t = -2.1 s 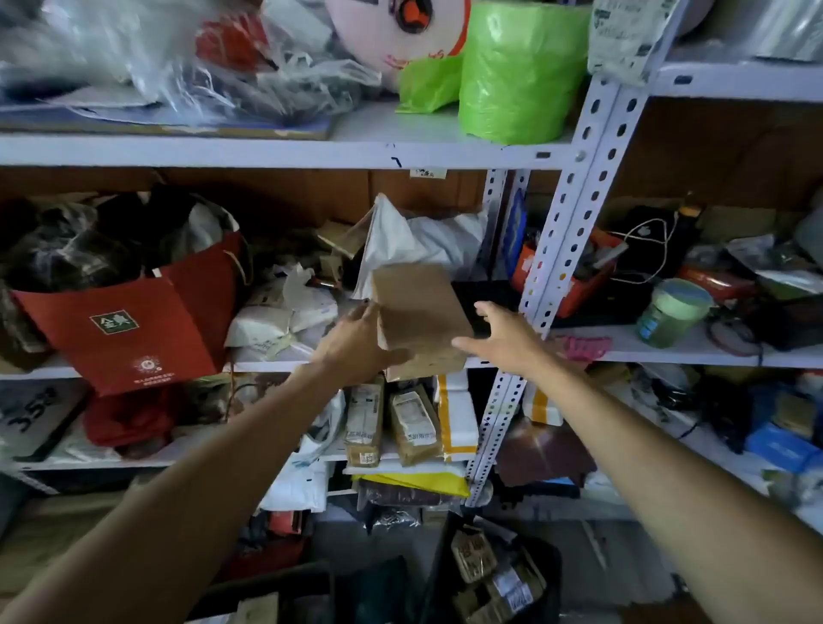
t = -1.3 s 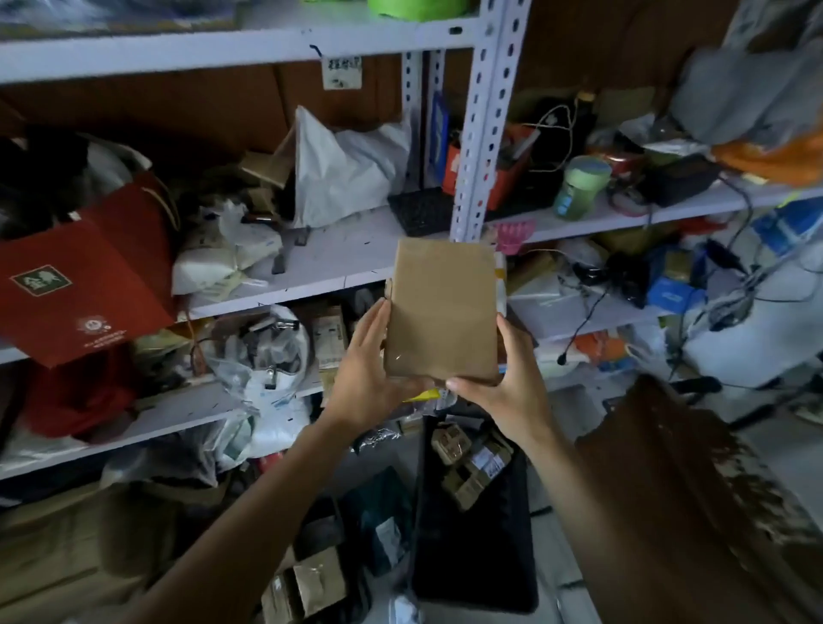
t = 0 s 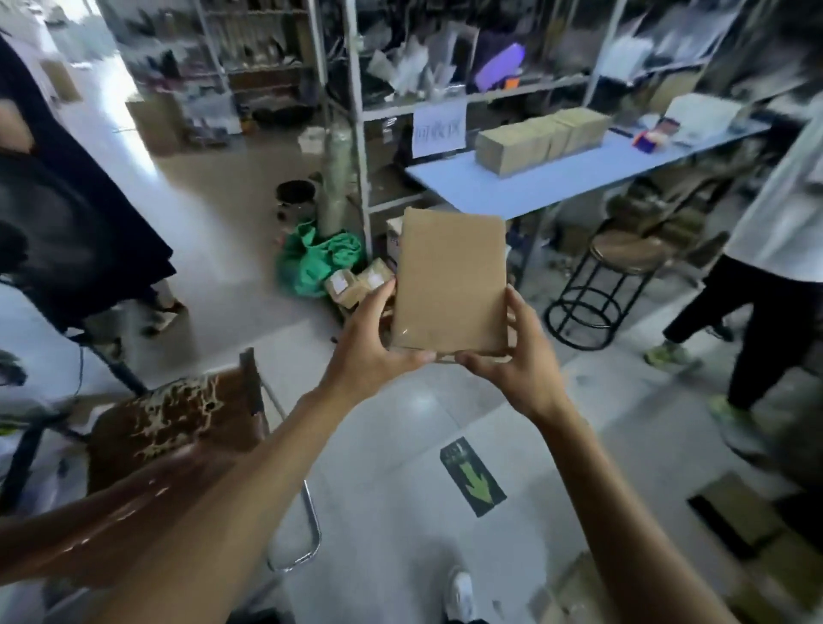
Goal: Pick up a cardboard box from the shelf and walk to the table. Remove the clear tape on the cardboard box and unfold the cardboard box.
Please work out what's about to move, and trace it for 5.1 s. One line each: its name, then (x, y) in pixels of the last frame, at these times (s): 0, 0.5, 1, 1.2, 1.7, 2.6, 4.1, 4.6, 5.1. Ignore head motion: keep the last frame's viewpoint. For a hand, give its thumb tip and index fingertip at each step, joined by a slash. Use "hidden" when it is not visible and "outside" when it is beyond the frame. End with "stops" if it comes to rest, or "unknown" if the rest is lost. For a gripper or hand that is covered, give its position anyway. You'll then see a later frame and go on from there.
small brown cardboard box: (450, 283) (586, 207) (575, 154) (583, 133) (611, 113) (590, 82) (588, 127) (581, 158) (580, 155)
left hand: (432, 352)/(395, 278) (564, 250)/(546, 202) (559, 182)/(549, 150) (568, 158)/(558, 129) (600, 132)/(593, 111) (589, 95)/(572, 86) (598, 144)/(576, 133) (589, 167)/(570, 160) (590, 163)/(586, 161)
right hand: (455, 354)/(505, 285) (587, 250)/(622, 218) (572, 185)/(604, 159) (579, 159)/(611, 137) (610, 133)/(633, 118) (594, 92)/(603, 83) (599, 144)/(589, 127) (591, 167)/(584, 153) (590, 165)/(594, 164)

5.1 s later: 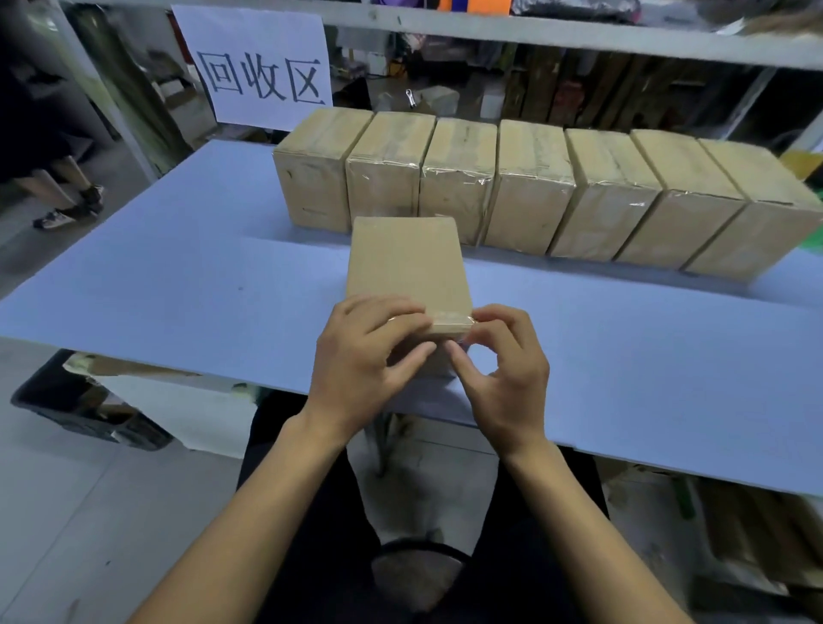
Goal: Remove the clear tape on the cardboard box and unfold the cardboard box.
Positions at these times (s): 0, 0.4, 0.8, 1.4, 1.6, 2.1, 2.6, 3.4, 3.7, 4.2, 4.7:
small brown cardboard box: (408, 286) (409, 288) (410, 289) (412, 292) (415, 294) (413, 294) (412, 293) (411, 291) (414, 292) (451, 278) (457, 279)
strip of clear tape: hidden hidden hidden hidden hidden hidden hidden (478, 321) (493, 315) (458, 287) (479, 291)
left hand: (425, 335)/(420, 319) (427, 328)/(420, 316) (429, 330)/(423, 317) (429, 329)/(423, 317) (428, 332)/(423, 318) (420, 344)/(421, 315) (422, 341)/(422, 313) (422, 337)/(422, 311) (424, 333)/(423, 311) (435, 328)/(437, 277) (439, 328)/(437, 280)
right hand: (457, 343)/(468, 347) (458, 343)/(460, 355) (462, 353)/(481, 348) (466, 343)/(471, 365) (472, 348)/(476, 371) (450, 349)/(466, 333) (469, 338)/(470, 343) (483, 322)/(484, 328) (468, 324)/(478, 339) (441, 315)/(453, 295) (468, 306)/(483, 303)

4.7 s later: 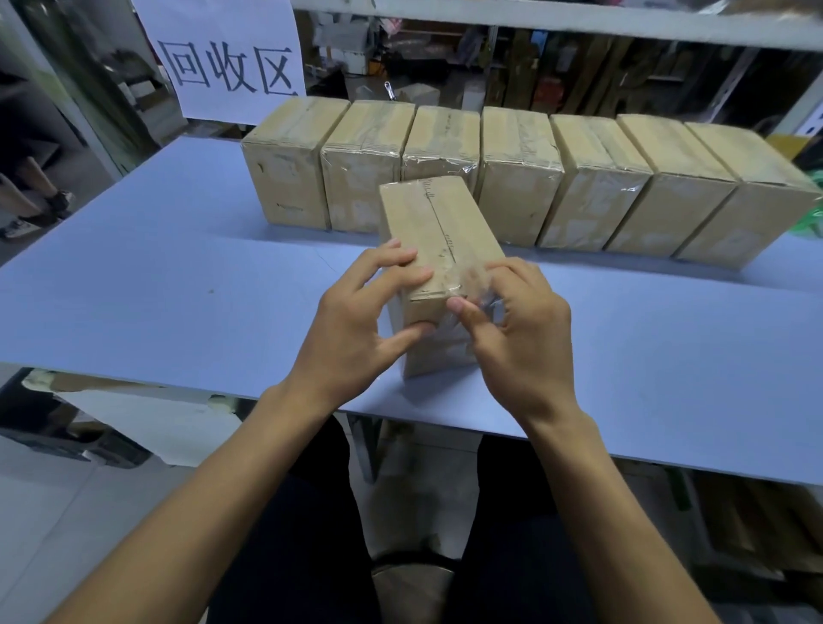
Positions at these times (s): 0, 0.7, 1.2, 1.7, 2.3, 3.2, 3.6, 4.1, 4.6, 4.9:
small brown cardboard box: (444, 270) (438, 272) (439, 274) (442, 274) (462, 274) (475, 280) (479, 285) (510, 296) (424, 304) (406, 300)
strip of clear tape: (468, 282) (460, 292) (465, 296) (474, 269) (511, 268) (536, 249) (531, 285) (512, 267) (511, 243) (551, 266)
left hand: (426, 324)/(422, 272) (426, 339)/(416, 275) (426, 335)/(418, 276) (427, 333)/(422, 278) (460, 318)/(441, 276) (476, 317)/(483, 284) (476, 316)/(484, 291) (514, 337)/(481, 298) (413, 321)/(388, 271) (391, 307)/(420, 246)
right hand: (456, 298)/(473, 295) (440, 320)/(466, 334) (476, 309)/(483, 320) (484, 269)/(499, 283) (504, 292)/(523, 303) (518, 313)/(537, 277) (555, 290)/(553, 288) (498, 278)/(481, 247) (479, 258)/(503, 254) (510, 230)/(538, 229)

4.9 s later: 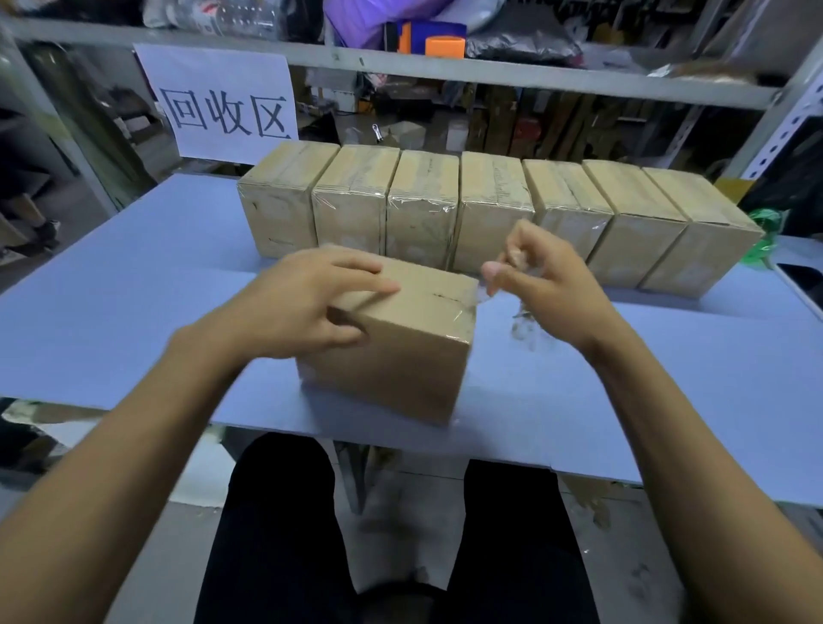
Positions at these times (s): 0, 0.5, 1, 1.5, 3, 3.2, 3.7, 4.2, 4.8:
small brown cardboard box: (390, 332) (382, 339) (390, 341) (386, 339) (397, 329) (400, 333) (404, 330) (361, 330) (380, 341)
strip of clear tape: (517, 302) (482, 317) (496, 329) (485, 345) (478, 348) (494, 337) (516, 350) stops
left hand: (375, 339)/(402, 282) (427, 335)/(430, 306) (422, 344)/(427, 301) (450, 343)/(432, 304) (459, 366)/(448, 312) (449, 360)/(450, 311) (431, 365)/(443, 315) (362, 373)/(369, 305) (425, 370)/(418, 323)
right hand: (482, 268)/(506, 268) (459, 342)/(453, 339) (462, 366)/(480, 352) (467, 366)/(469, 356) (470, 334)/(476, 317) (493, 321)/(488, 318) (551, 325)/(539, 288) (430, 380)/(422, 325) (455, 373)/(468, 376)

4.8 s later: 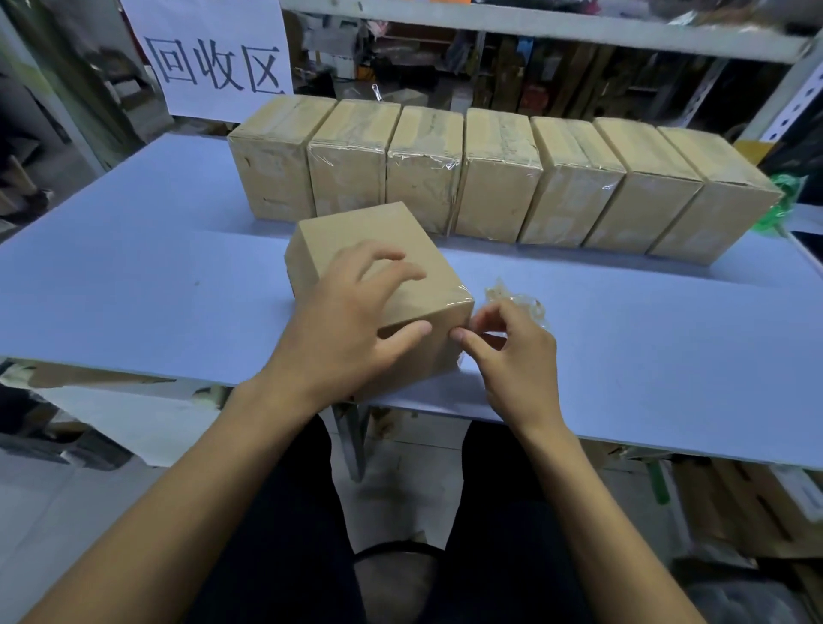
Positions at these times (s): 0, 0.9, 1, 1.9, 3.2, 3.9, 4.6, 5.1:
strip of clear tape: hidden (458, 302) (459, 302) (464, 299) (422, 290) (410, 271) (429, 283) (413, 263)
left hand: (426, 322)/(419, 277) (444, 333)/(446, 279) (444, 332)/(446, 278) (444, 333)/(443, 276) (366, 349)/(375, 293) (354, 349)/(383, 300) (383, 320)/(370, 303) (440, 320)/(362, 290)
right hand: (457, 332)/(471, 334) (487, 317)/(482, 313) (491, 322)/(485, 325) (459, 313)/(473, 308) (437, 272)/(450, 294) (443, 276)/(450, 296) (448, 307)/(445, 313) (431, 298)/(435, 304)

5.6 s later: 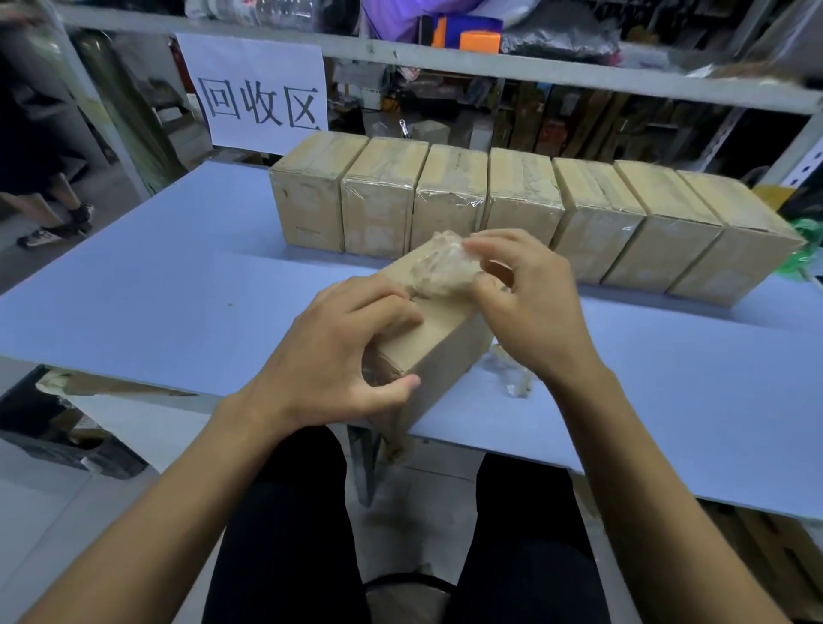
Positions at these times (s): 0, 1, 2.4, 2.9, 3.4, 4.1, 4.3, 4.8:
small brown cardboard box: (424, 335) (362, 323) (361, 308) (372, 310) (380, 311) (394, 307) stops
strip of clear tape: (444, 265) (467, 260) (448, 321) (452, 340) (492, 312) (502, 316) (539, 296) hidden
left hand: (418, 378)/(417, 322) (332, 352)/(349, 287) (395, 313)/(404, 278) (397, 314)/(404, 278) (396, 316)/(404, 275) (425, 344)/(440, 285) (398, 344)/(423, 289) (419, 333)/(423, 286)
right hand: (478, 276)/(461, 249) (477, 257)/(478, 229) (423, 346)/(432, 324) (429, 337)/(452, 338) (509, 305)/(526, 317) (507, 299)/(505, 302) (565, 298)/(559, 295) (493, 328)/(513, 285)

